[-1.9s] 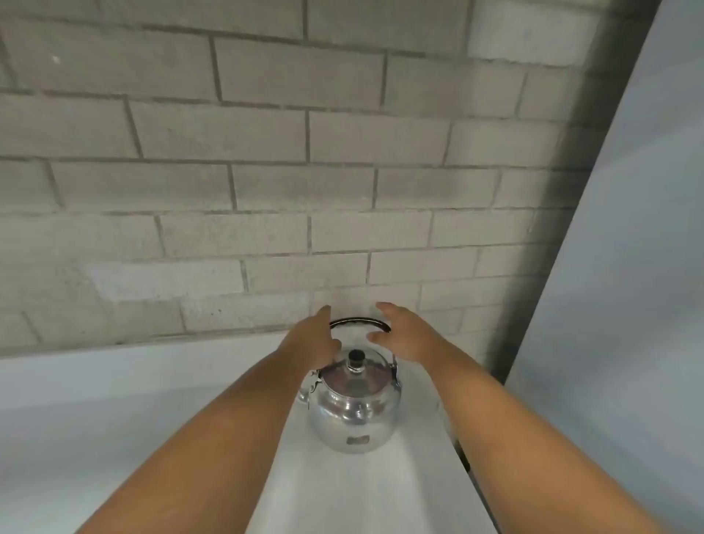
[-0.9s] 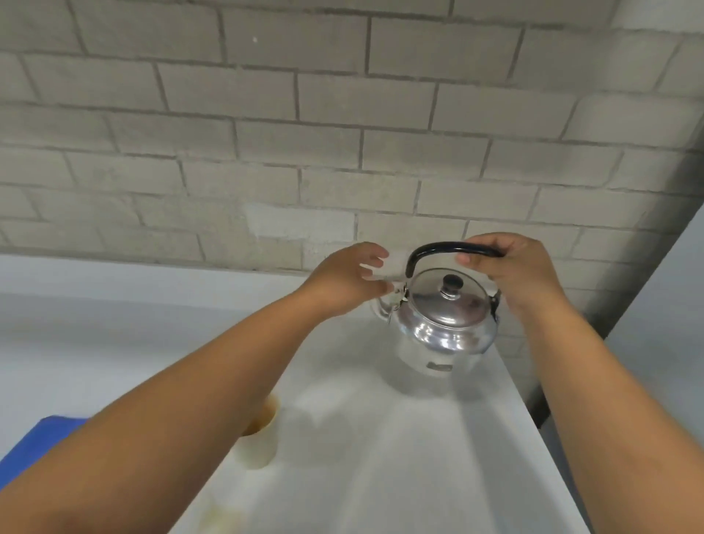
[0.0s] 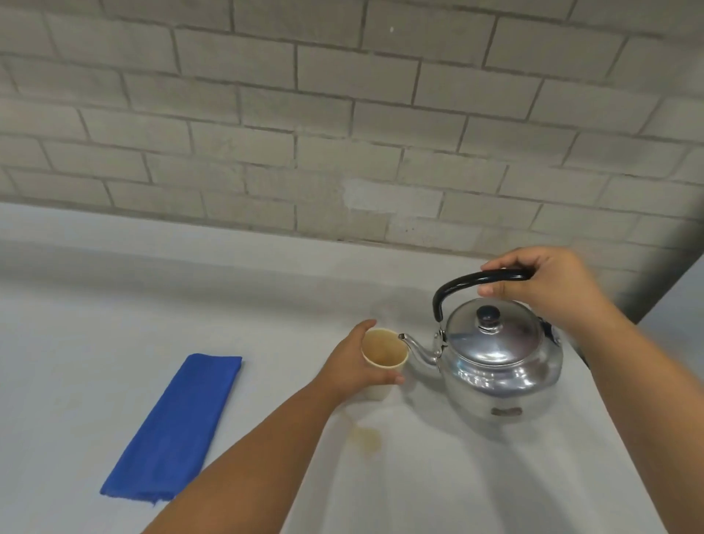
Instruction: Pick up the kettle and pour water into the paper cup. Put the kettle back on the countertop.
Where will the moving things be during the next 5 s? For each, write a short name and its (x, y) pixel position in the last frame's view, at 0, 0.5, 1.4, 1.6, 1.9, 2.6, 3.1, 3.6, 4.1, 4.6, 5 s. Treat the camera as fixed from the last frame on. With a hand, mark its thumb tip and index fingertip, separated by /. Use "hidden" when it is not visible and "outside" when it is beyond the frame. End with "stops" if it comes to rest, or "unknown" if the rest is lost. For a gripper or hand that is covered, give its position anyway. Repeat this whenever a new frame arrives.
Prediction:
silver kettle with black handle: (498, 363) (489, 365) (498, 365) (500, 364) (499, 362) (505, 357) (509, 353) (506, 359) (509, 348) (542, 334) (534, 318)
left hand: (406, 384)/(381, 322) (402, 380)/(385, 334) (403, 380)/(386, 332) (403, 381)/(386, 334) (402, 381)/(387, 334) (402, 383)/(387, 335) (402, 382)/(388, 334) (398, 387)/(380, 326) (464, 292)/(432, 255) (547, 271)/(542, 270) (539, 266)/(535, 264)
right hand: (477, 296)/(478, 269) (459, 295)/(461, 271) (454, 293)/(457, 270) (454, 293)/(456, 271) (453, 291)/(455, 268) (454, 287)/(457, 267) (456, 284)/(458, 262) (475, 293)/(479, 271) (527, 290)/(537, 270) (562, 279)/(571, 261) (578, 266)/(554, 256)

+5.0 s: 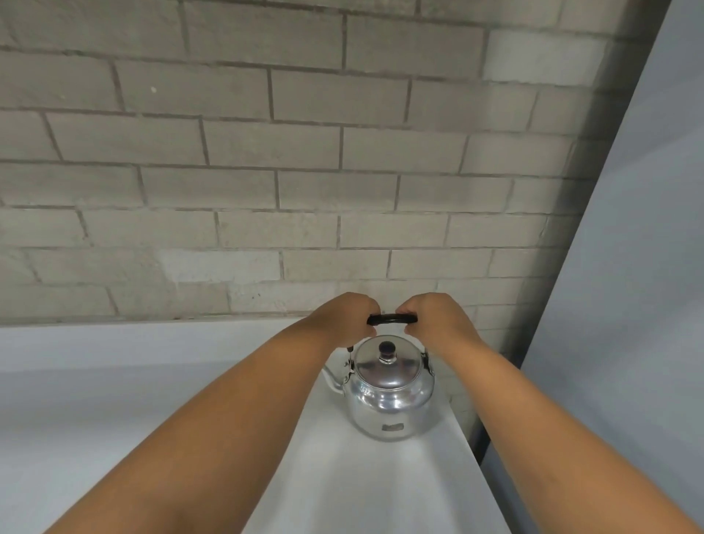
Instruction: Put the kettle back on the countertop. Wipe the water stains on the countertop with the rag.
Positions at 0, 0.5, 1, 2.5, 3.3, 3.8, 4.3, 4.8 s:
left hand: (374, 329)/(372, 326) (373, 320)/(372, 322) (327, 322)/(329, 301) outside outside outside outside outside
right hand: (415, 323)/(392, 313) (409, 323)/(395, 318) (356, 326)/(349, 293) outside outside outside outside outside

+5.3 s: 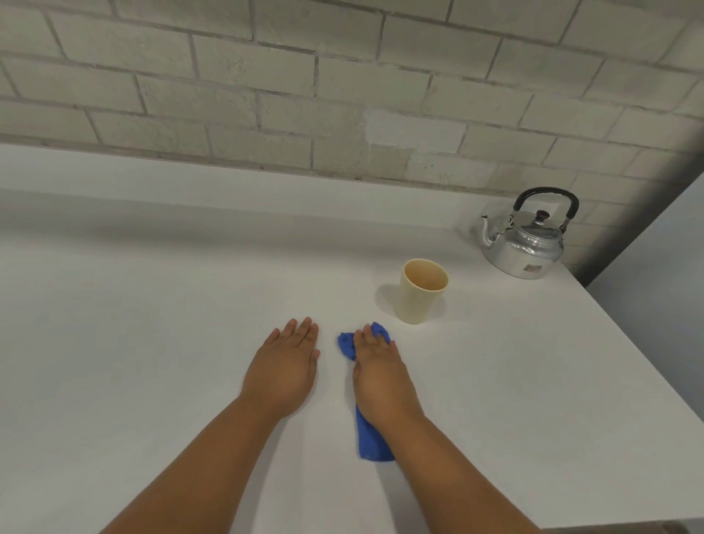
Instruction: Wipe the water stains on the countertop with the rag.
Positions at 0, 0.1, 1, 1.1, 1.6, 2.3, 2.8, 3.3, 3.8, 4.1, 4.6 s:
blue folded rag: (366, 413) (357, 431) (433, 404) (423, 426) (447, 413) (397, 440) (403, 427) (348, 320) (254, 346) (253, 356) (264, 350)
left hand: (312, 346)/(313, 318) (312, 346)/(312, 318) (313, 346)/(313, 319) (313, 347)/(313, 319) (314, 347)/(314, 318) (314, 346)/(313, 317) (313, 346)/(311, 319) (358, 369)/(346, 348) (224, 367)/(225, 370) (219, 373)/(210, 356) (282, 381)/(268, 355)
right hand: (367, 351)/(365, 317) (353, 374)/(348, 338) (430, 353)/(427, 324) (413, 372)/(406, 340) (433, 363)/(425, 336) (363, 381)/(356, 348) (365, 366)/(356, 364) (353, 280)/(348, 281) (251, 279)/(253, 282) (255, 296)/(258, 299) (235, 319)/(223, 310)

